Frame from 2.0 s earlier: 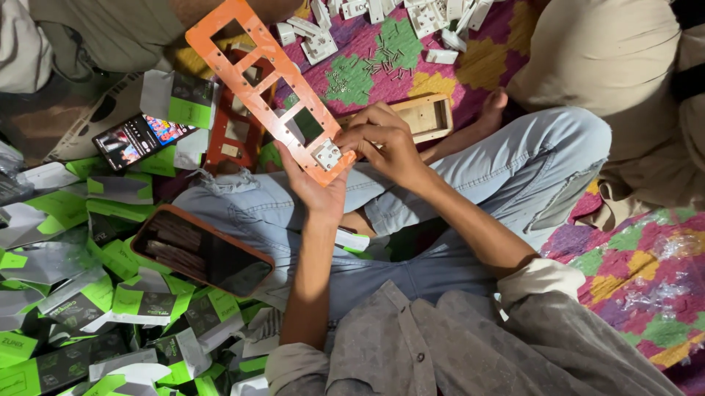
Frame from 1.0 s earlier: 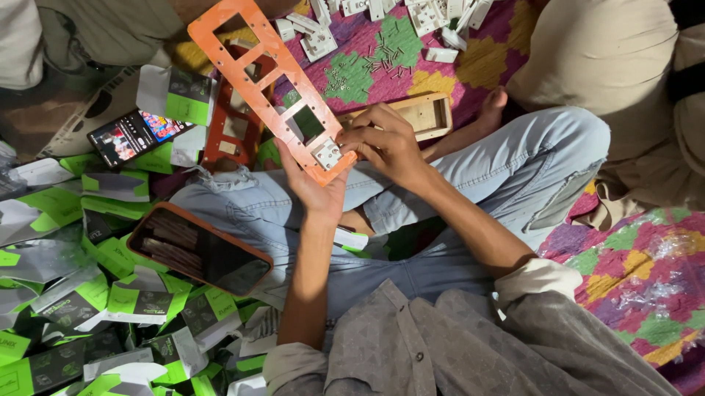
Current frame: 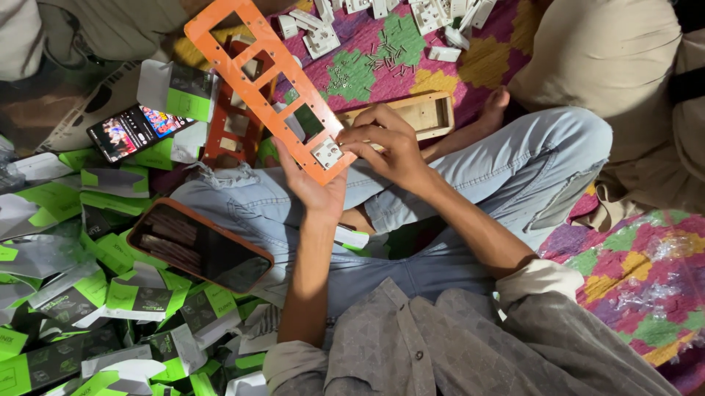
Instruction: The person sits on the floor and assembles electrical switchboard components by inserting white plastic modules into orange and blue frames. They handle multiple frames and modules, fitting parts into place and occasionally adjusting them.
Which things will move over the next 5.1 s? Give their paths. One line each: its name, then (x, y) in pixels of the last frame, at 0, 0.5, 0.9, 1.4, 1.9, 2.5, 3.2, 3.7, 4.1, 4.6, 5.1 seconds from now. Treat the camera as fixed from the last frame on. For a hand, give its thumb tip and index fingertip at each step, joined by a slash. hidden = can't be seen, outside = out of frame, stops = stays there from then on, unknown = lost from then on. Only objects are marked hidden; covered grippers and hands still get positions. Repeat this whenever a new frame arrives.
orange switchboard frame with white socket: (271, 88) (260, 88) (261, 87) (261, 86) (260, 86) (257, 85) (303, 65) (261, 75) (179, 92) (200, 84) (231, 79)
left hand: (272, 146)/(299, 116) (264, 147)/(296, 111) (262, 144)/(298, 110) (262, 147)/(294, 113) (262, 148)/(290, 112) (263, 149)/(288, 111) (345, 138)/(306, 127) (333, 142)/(305, 119) (284, 139)/(247, 130) (290, 141)/(256, 130) (309, 140)/(277, 125)
right hand: (345, 150)/(342, 136) (342, 167)/(341, 143) (344, 165)/(343, 140) (342, 168)/(349, 143) (341, 168)/(345, 138) (342, 171)/(346, 142) (365, 138)/(347, 107) (369, 106)/(353, 96) (346, 94)/(335, 79) (389, 56)/(391, 37) (387, 54)/(390, 47)

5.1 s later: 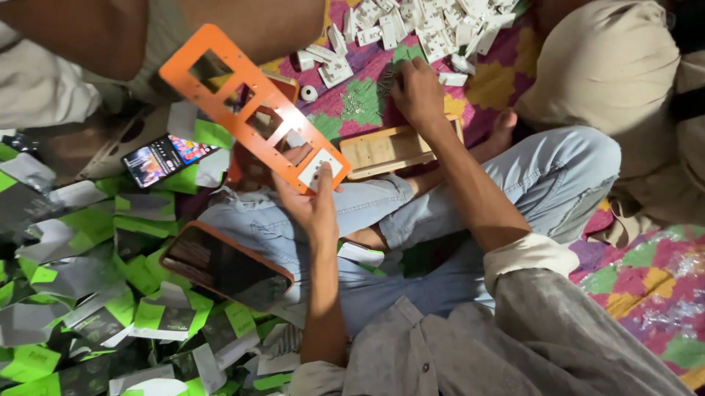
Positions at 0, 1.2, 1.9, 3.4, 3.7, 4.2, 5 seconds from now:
orange switchboard frame with white socket: (257, 111) (313, 96) (312, 98) (346, 123) (376, 161) (366, 179) (331, 186)
left hand: (327, 165)/(298, 151) (367, 167)/(340, 145) (370, 167)/(343, 146) (409, 174)/(395, 135) (429, 193)/(439, 149) (337, 181)/(352, 132) (279, 171)/(312, 141)
right hand: (397, 82)/(400, 75) (386, 161)/(384, 154) (382, 167)/(377, 155) (419, 132)/(404, 126) (446, 138)/(431, 129) (427, 118)/(423, 113) (355, 120)/(355, 116)

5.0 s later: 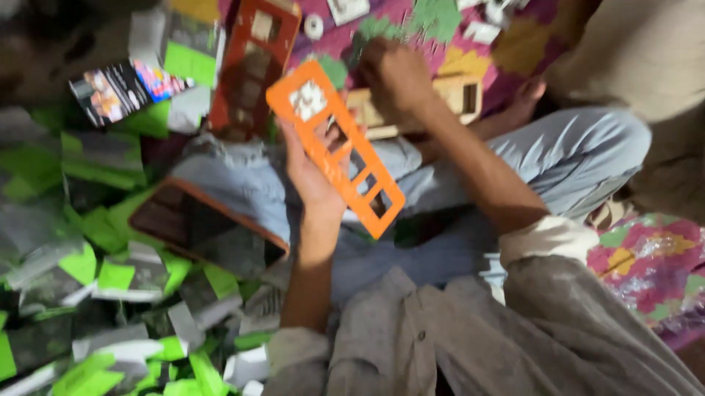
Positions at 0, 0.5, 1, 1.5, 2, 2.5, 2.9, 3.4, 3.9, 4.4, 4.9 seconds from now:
orange switchboard frame with white socket: (336, 148) (369, 157) (388, 162) (389, 168) (392, 170) (385, 165) (386, 166) (384, 166) (384, 167) (376, 164) (450, 135)
left hand: (277, 125)/(317, 90) (322, 119)/(355, 98) (344, 117)/(388, 104) (348, 118)/(392, 106) (353, 119)/(395, 103) (333, 118)/(389, 104) (334, 117)/(391, 103) (332, 119)/(387, 101) (331, 119)/(385, 101) (318, 125)/(330, 88) (389, 131)/(379, 104)
right hand: (366, 68)/(367, 64) (409, 105)/(413, 102) (410, 112)/(409, 98) (412, 114)/(413, 103) (411, 115)/(422, 105) (403, 132)/(403, 112) (404, 134)/(408, 116) (402, 137)/(406, 114) (402, 137)/(404, 110) (405, 220)/(384, 143) (475, 129)/(446, 91)

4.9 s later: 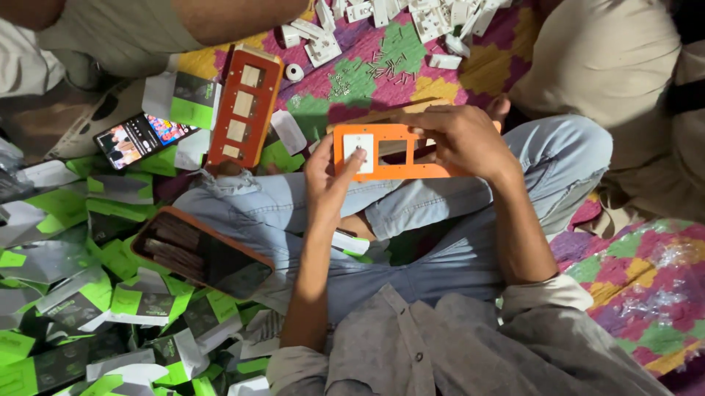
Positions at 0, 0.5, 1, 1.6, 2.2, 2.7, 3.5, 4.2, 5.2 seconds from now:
orange switchboard frame with white socket: (412, 151) (411, 163) (412, 161) (403, 157) (399, 155) (396, 155) (395, 159) (392, 151) (393, 139)
white rectangular switch module: (444, 62) (444, 62) (444, 62) (444, 62) (434, 42) (443, 29) (381, 6) (399, 9) (367, 152)
left hand: (358, 152)/(347, 130) (376, 166)/(368, 151) (366, 157)/(369, 153) (354, 154)/(359, 153) (351, 153)/(358, 152) (349, 153)/(356, 152) (351, 153)/(359, 151) (342, 150)/(346, 147) (358, 155)/(346, 143)
right hand: (435, 144)/(401, 113) (412, 89)/(405, 79) (432, 54)/(430, 48) (455, 55)/(459, 39) (431, 54)/(437, 36) (438, 32)/(444, 29) (379, 37)/outside (411, 30)/(403, 15) (383, 173)/(378, 151)

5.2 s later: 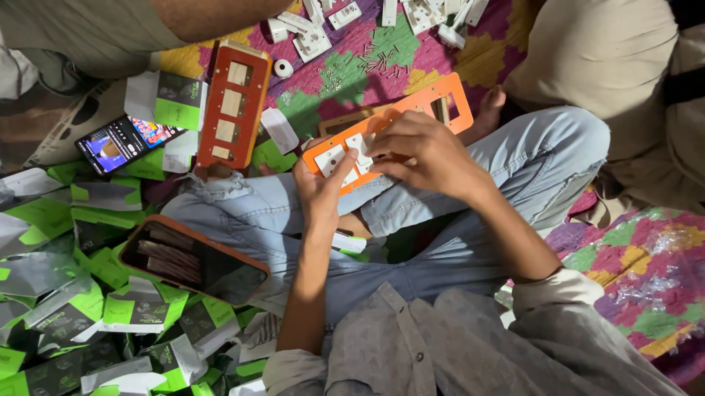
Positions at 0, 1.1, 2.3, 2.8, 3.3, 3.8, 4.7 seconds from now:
left hand: (352, 154)/(339, 141) (370, 158)/(352, 144) (368, 157)/(351, 145) (367, 154)/(349, 142) (363, 155)/(345, 143) (370, 157)/(355, 144) (368, 159)/(352, 144)
right hand: (378, 172)/(373, 150) (368, 68)/(368, 63) (383, 69)/(383, 65) (379, 148)/(367, 142) (373, 155)/(363, 143) (378, 150)/(372, 127) (373, 141)/(365, 132)

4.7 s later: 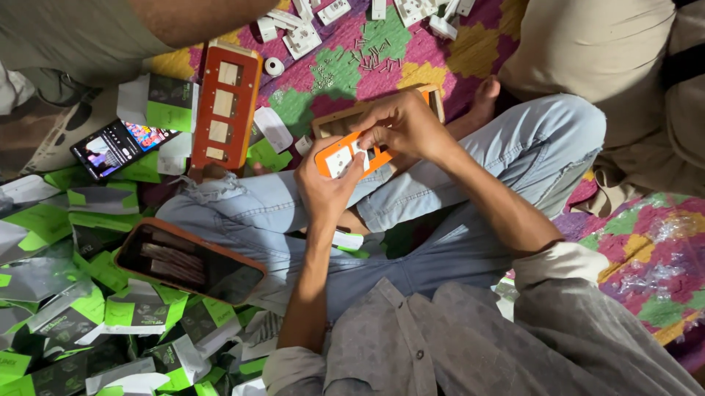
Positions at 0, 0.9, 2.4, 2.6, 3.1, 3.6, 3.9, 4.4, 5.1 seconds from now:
orange switchboard frame with white socket: (374, 137) (373, 137) (398, 142) (414, 151) (277, 80) (280, 92) (280, 95) (293, 92) (296, 93)
white rectangular switch module: (360, 155) (358, 155) (371, 144) (376, 155) (309, 139) (313, 138) (312, 137) (320, 135) (323, 136)
left hand: (360, 155)/(343, 141) (356, 150)/(337, 138) (393, 174)/(361, 124) (405, 184)/(366, 135) (280, 157)/(311, 121) (275, 146)/(315, 114) (276, 147)/(309, 116) (285, 145)/(307, 117) (288, 145)/(312, 120)
right hand: (364, 137)/(356, 128) (356, 139)/(353, 127) (395, 118)/(409, 102) (415, 119)/(418, 97) (357, 75)/(356, 66) (338, 89)/(339, 86) (351, 74)/(351, 68) (348, 134)/(346, 123) (344, 137)/(341, 125)

